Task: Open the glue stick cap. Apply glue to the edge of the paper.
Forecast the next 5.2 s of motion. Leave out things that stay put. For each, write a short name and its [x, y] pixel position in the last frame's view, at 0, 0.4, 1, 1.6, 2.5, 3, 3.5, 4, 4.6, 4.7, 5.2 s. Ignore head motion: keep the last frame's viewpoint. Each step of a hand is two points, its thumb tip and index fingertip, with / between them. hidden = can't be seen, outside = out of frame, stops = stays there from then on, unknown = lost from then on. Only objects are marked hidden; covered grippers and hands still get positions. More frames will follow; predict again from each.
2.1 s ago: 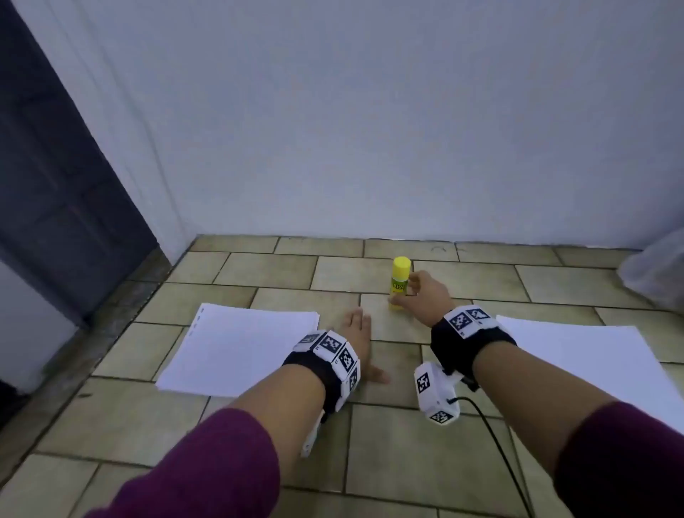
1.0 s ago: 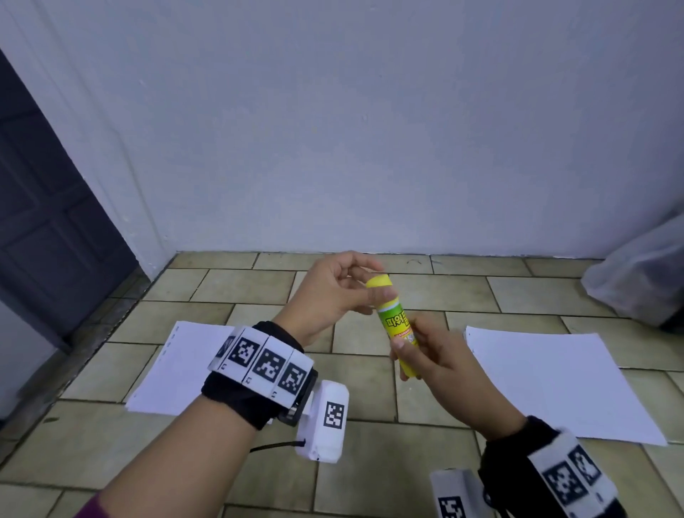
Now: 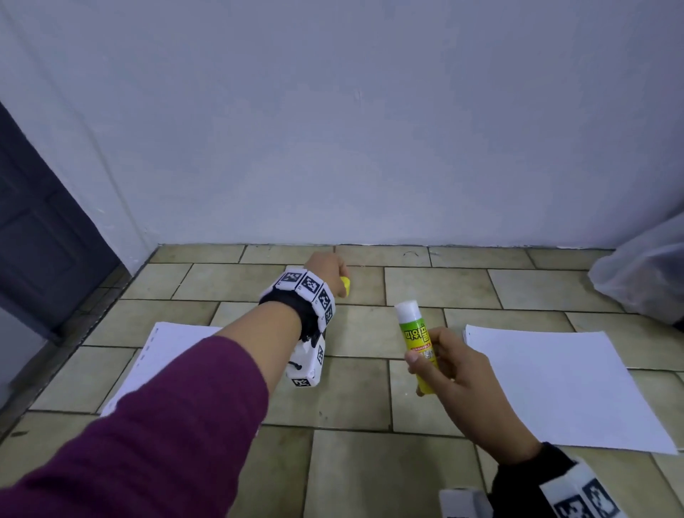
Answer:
yellow glue stick: [418, 347] [419, 336] [399, 321] [390, 342] [402, 357] [497, 354] [505, 365] [504, 368] [504, 367] [502, 367] [491, 349]
white perforated paper sheet: [171, 352] [171, 352] [171, 352] [171, 352] [171, 352] [171, 352] [191, 375] [190, 375] [372, 404] [373, 400] [373, 411]
left hand: [342, 293]/[345, 280] [341, 294]/[340, 268] [409, 323]/[412, 321] [406, 350]/[409, 339] [425, 362]/[412, 355] [313, 396]/[295, 349] [248, 425]/[247, 355] [239, 395]/[245, 348] [446, 421]/[400, 409] [421, 411]/[401, 388] [380, 408]/[406, 368]
right hand: [405, 353]/[410, 353] [413, 346]/[414, 343] [395, 359]/[431, 332] [434, 362]/[408, 343] [382, 392]/[397, 373] [476, 366]/[498, 384] [484, 379]/[504, 396] [477, 378]/[501, 397] [483, 373]/[483, 381] [482, 377]/[479, 376] [481, 363]/[481, 355]

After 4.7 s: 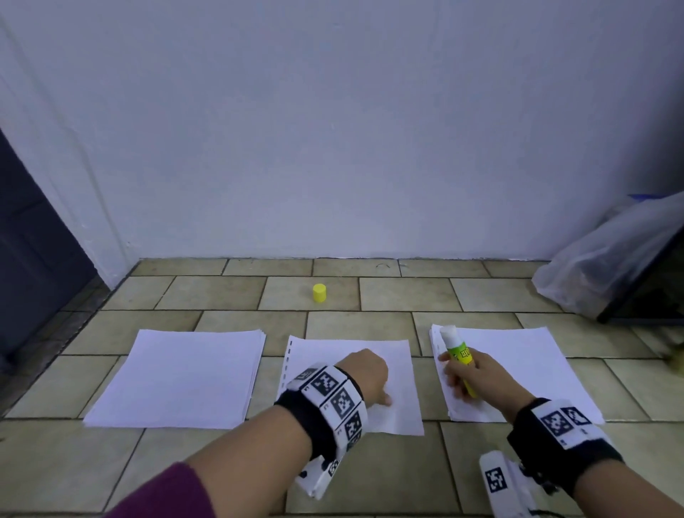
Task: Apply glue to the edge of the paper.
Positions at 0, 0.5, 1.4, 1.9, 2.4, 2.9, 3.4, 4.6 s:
yellow glue stick: [461, 358] [450, 339] [373, 309] [411, 341] [422, 305] [373, 304] [373, 326] [407, 326]
white perforated paper sheet: [349, 382] [350, 394] [349, 387] [351, 387] [333, 404] [350, 386] stops
left hand: [392, 399]/[374, 382] [356, 400]/[379, 364] [337, 414]/[369, 354] [337, 411]/[368, 354] [339, 412]/[347, 356] [349, 397]/[339, 341] [340, 412]/[340, 342] [340, 401]/[351, 367]
right hand: [445, 367]/[442, 368] [442, 351]/[442, 345] [371, 316]/[366, 302] [413, 345]/[400, 336] [427, 307]/[429, 295] [370, 305]/[371, 294] [369, 331]/[362, 317] [412, 320]/[410, 313]

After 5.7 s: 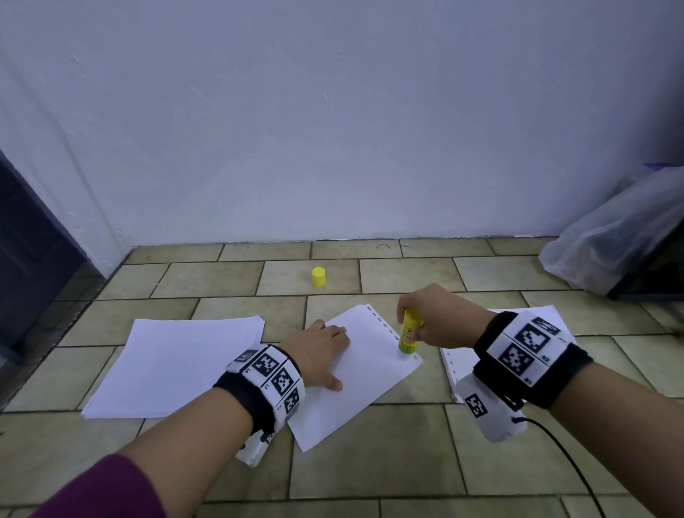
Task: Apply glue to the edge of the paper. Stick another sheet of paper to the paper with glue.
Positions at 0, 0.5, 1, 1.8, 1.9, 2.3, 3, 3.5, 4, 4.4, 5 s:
yellow glue stick: [410, 331] [407, 291] [377, 294] [406, 347] [417, 354] [438, 363] [386, 273] [349, 281] stops
white perforated paper sheet: [342, 374] [332, 391] [357, 380] [360, 381] [360, 381] [357, 387] [360, 363] stops
left hand: [342, 385]/[348, 339] [337, 395]/[339, 344] [344, 382]/[340, 334] [338, 385]/[340, 333] [336, 385]/[339, 334] [320, 362]/[335, 338] [317, 376]/[322, 336] [315, 377]/[313, 332] [316, 380]/[315, 328] [316, 384]/[315, 341] [314, 388]/[315, 340]
right hand: [407, 332]/[399, 320] [417, 288]/[413, 279] [376, 296]/[379, 282] [409, 344]/[392, 337] [419, 348]/[400, 343] [438, 362]/[425, 351] [370, 285]/[370, 272] [348, 295]/[351, 284] [430, 325]/[448, 290] [475, 404]/[487, 331] [476, 369]/[488, 347]

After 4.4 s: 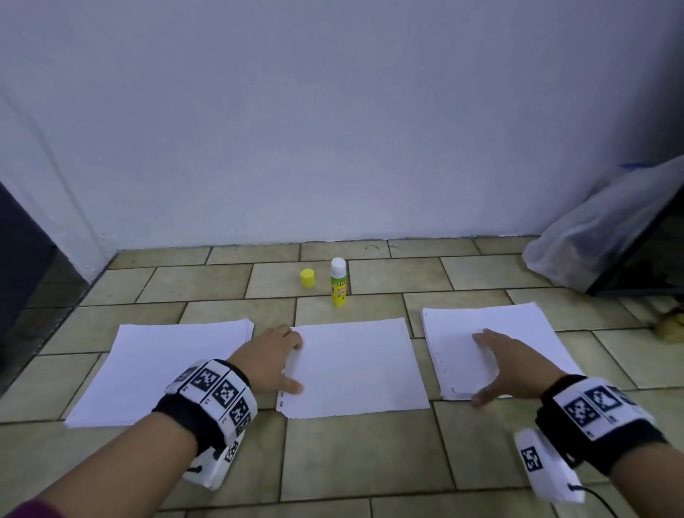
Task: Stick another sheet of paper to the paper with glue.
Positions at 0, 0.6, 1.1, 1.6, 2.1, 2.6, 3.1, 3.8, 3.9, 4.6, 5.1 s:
white perforated paper sheet: [500, 350] [500, 350] [428, 289] [325, 349] [330, 348] [330, 350] [336, 357] [349, 365] stops
left hand: [306, 385]/[304, 343] [304, 389]/[305, 342] [299, 395]/[305, 338] [299, 397]/[301, 347] [299, 394]/[301, 336] [299, 394]/[301, 337] [294, 398]/[292, 338] [293, 399]/[290, 339] [294, 398]/[289, 340] [283, 385]/[292, 349] [303, 400]/[290, 331]
right hand: [462, 401]/[473, 329] [463, 366]/[474, 345] [421, 304]/[437, 317] [314, 358]/[335, 362] [316, 359]/[333, 349] [314, 362]/[331, 351] [311, 373]/[324, 343] [304, 398]/[323, 357] [306, 401]/[323, 357] [311, 390]/[324, 360] [331, 400]/[330, 356]

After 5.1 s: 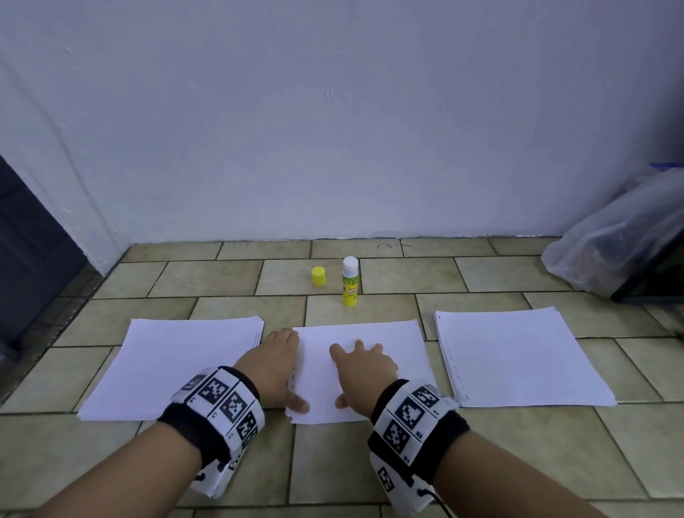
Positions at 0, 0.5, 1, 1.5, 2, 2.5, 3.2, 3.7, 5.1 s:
white perforated paper sheet: [361, 370] [360, 370] [361, 370] [359, 371] [345, 400] [347, 406] [352, 404] [362, 409] [348, 373]
left hand: [312, 401]/[300, 330] [312, 401]/[301, 323] [312, 402]/[300, 325] [307, 396]/[300, 336] [312, 371]/[299, 349] [320, 392]/[312, 338] [318, 391]/[309, 334] [322, 393]/[331, 342] [317, 415]/[290, 343]
right hand: [341, 402]/[340, 356] [335, 390]/[325, 336] [400, 344]/[410, 329] [398, 342]/[403, 334] [359, 371]/[378, 344] [339, 377]/[322, 345] [364, 363]/[370, 331] [341, 377]/[338, 360] [352, 369]/[368, 326]

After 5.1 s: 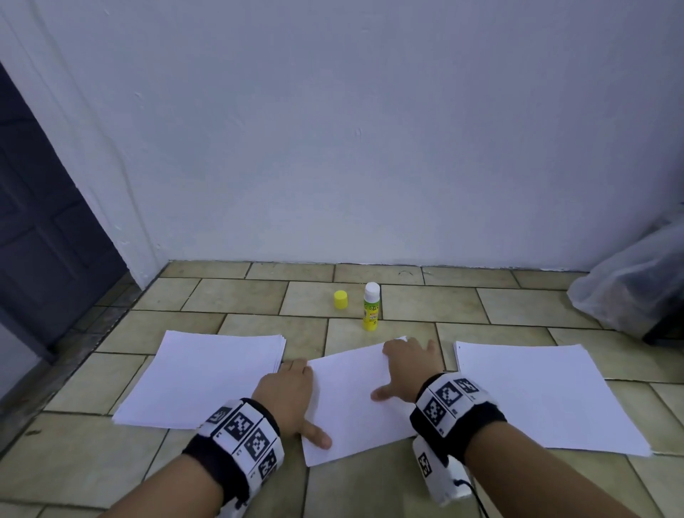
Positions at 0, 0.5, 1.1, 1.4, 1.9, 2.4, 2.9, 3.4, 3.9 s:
white perforated paper sheet: [366, 398] [396, 420] [389, 419] [378, 431] [375, 397] [374, 396] [372, 399] [376, 396] [376, 392]
left hand: [334, 438]/[310, 364] [347, 427]/[342, 354] [346, 434]/[334, 372] [332, 422]/[333, 381] [328, 428]/[320, 357] [322, 429]/[319, 350] [309, 446]/[316, 349] stops
right hand: [370, 394]/[387, 352] [355, 432]/[353, 368] [373, 397]/[388, 349] [376, 429]/[357, 377] [372, 397]/[354, 356] [424, 408]/[414, 346] [433, 444]/[414, 349] [416, 421]/[412, 335] [424, 417]/[410, 378]

